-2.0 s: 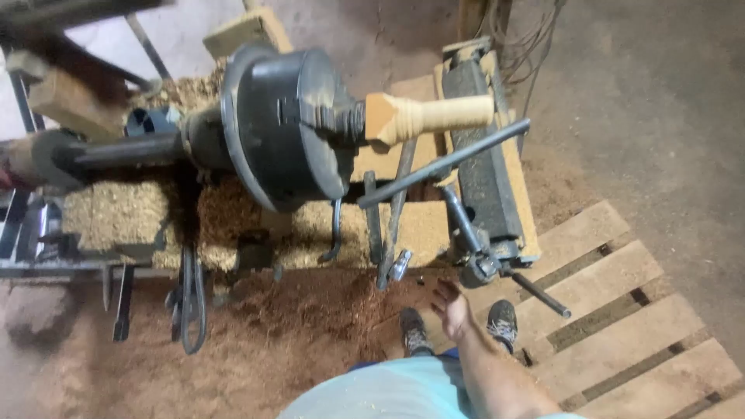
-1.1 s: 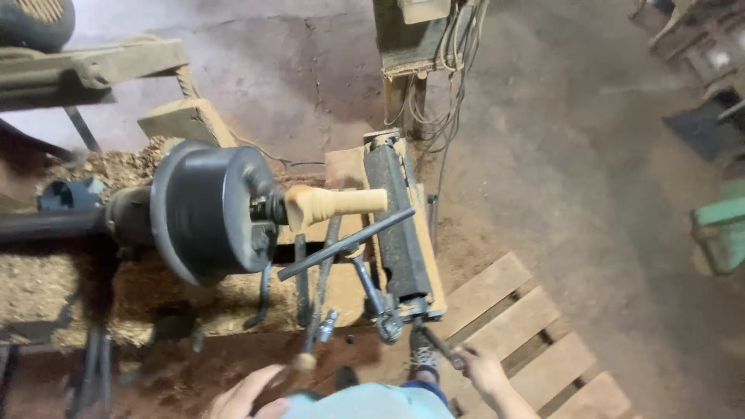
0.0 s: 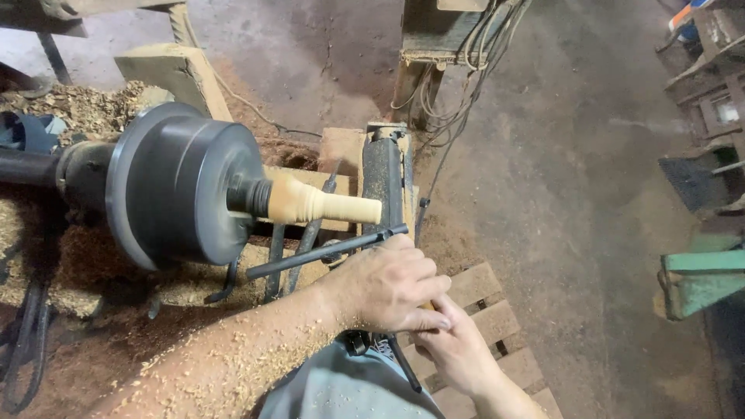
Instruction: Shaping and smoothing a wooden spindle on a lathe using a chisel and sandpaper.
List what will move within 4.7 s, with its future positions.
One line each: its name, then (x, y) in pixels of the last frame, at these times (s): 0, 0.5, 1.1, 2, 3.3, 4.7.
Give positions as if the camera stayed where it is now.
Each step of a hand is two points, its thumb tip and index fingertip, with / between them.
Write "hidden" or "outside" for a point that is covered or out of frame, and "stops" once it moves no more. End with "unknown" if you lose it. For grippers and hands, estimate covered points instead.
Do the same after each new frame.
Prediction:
wood-handled turning chisel: (428, 307) (424, 298) (424, 294) (425, 293) (427, 292) (432, 291)
left hand: (451, 324)/(425, 294) (441, 318)/(429, 276) (442, 316)/(429, 271) (442, 317)/(416, 281) (448, 319)/(429, 274) (448, 321)/(448, 265)
right hand: (418, 332)/(409, 311) (413, 309)/(415, 308) (407, 301)/(404, 290) (409, 297)/(407, 300) (408, 297)/(405, 295) (409, 296)/(413, 302)

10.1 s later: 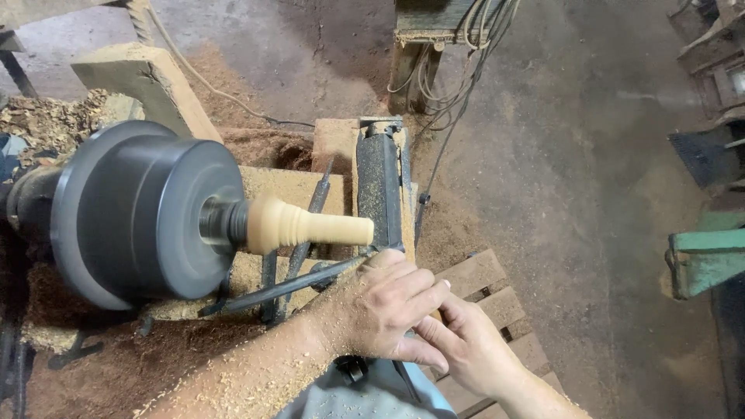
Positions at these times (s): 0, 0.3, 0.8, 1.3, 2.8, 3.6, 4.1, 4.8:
left hand: (446, 369)/(444, 291) (444, 369)/(439, 291) (439, 375)/(437, 292) (446, 380)/(428, 305) (450, 381)/(444, 297) (447, 382)/(444, 294) (446, 387)/(424, 313) (441, 386)/(418, 312)
right hand: (416, 316)/(418, 324) (415, 316)/(417, 324) (412, 318)/(411, 322) (411, 316)/(407, 323) (412, 318)/(406, 319) (411, 315)/(404, 318) (408, 322)/(401, 324) (403, 328)/(398, 318)

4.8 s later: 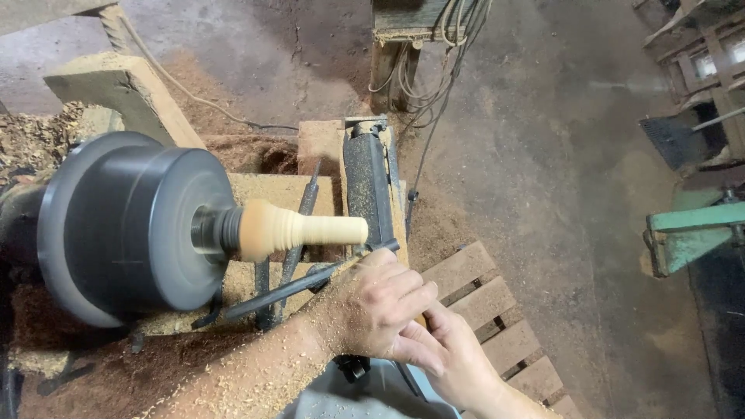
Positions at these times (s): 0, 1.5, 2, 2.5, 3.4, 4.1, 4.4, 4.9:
left hand: (441, 376)/(414, 306) (434, 375)/(405, 312) (435, 376)/(405, 311) (439, 370)/(412, 305) (443, 368)/(414, 305) (443, 368)/(436, 287) (446, 365)/(442, 284) (448, 362)/(445, 283)

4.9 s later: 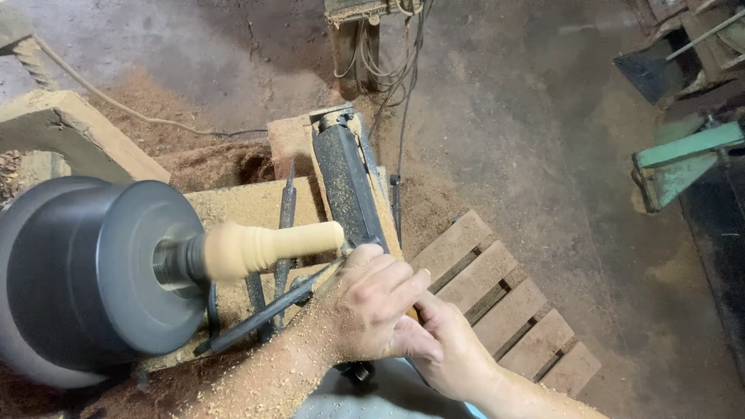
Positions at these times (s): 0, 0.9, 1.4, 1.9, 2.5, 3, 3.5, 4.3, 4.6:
wood-handled turning chisel: (411, 313) (410, 314) (401, 325) (402, 323) (404, 322) (406, 321) (409, 318) (415, 313) (416, 313)
left hand: (436, 364)/(426, 275) (438, 367)/(426, 278) (423, 391)/(393, 318) (426, 384)/(397, 312) (426, 385)/(405, 305) (430, 379)/(410, 302) (435, 372)/(419, 294) (447, 365)/(436, 285) (449, 367)/(432, 290)

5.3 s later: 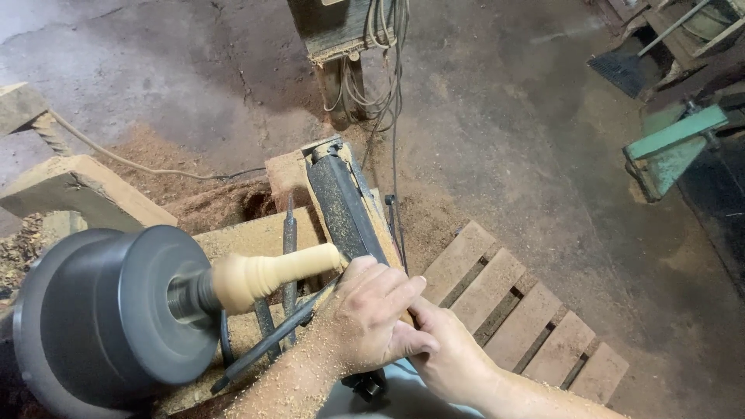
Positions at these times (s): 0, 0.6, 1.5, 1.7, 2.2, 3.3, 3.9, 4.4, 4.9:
left hand: (431, 353)/(422, 286) (428, 362)/(414, 300) (433, 372)/(401, 318) (433, 373)/(401, 320) (430, 376)/(398, 323) (431, 376)/(401, 313) (429, 376)/(397, 315) stops
right hand: (395, 333)/(383, 319) (392, 340)/(378, 318) (401, 347)/(383, 326) (398, 348)/(381, 322) (389, 341)/(379, 327) stops

